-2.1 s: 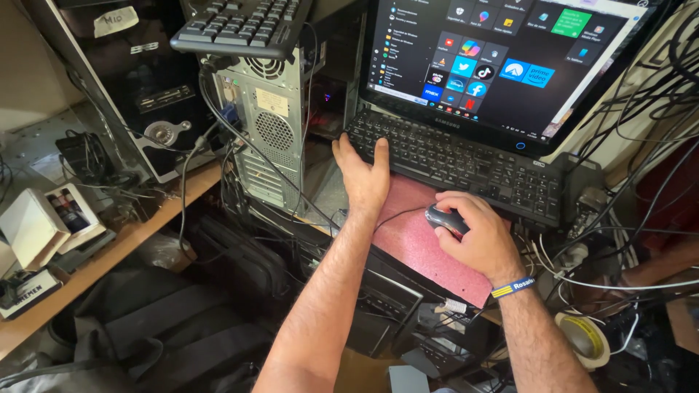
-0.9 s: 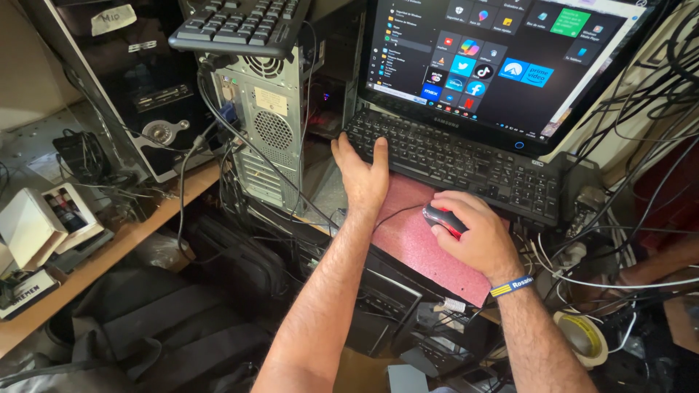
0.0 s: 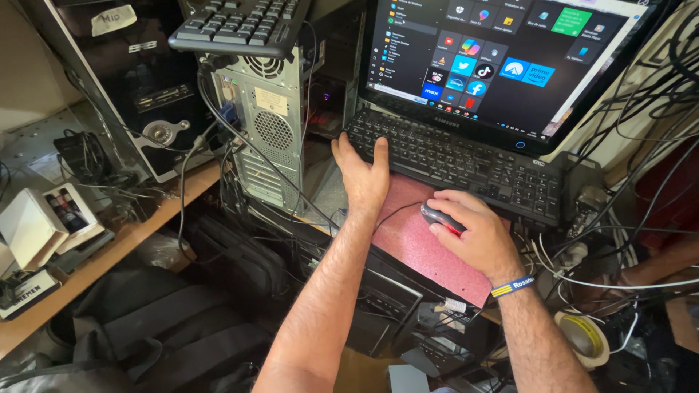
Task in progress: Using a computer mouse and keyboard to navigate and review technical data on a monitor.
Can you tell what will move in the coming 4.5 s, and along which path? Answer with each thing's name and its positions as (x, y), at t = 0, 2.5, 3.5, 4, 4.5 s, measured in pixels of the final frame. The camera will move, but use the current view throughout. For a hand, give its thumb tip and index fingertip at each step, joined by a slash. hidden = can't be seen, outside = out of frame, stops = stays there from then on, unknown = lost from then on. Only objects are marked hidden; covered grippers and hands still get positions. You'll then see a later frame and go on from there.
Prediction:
left hand: (383, 142)/(343, 133) (481, 345)/(491, 356) (388, 137)/(342, 124) (381, 139)/(337, 131) (382, 141)/(340, 130)

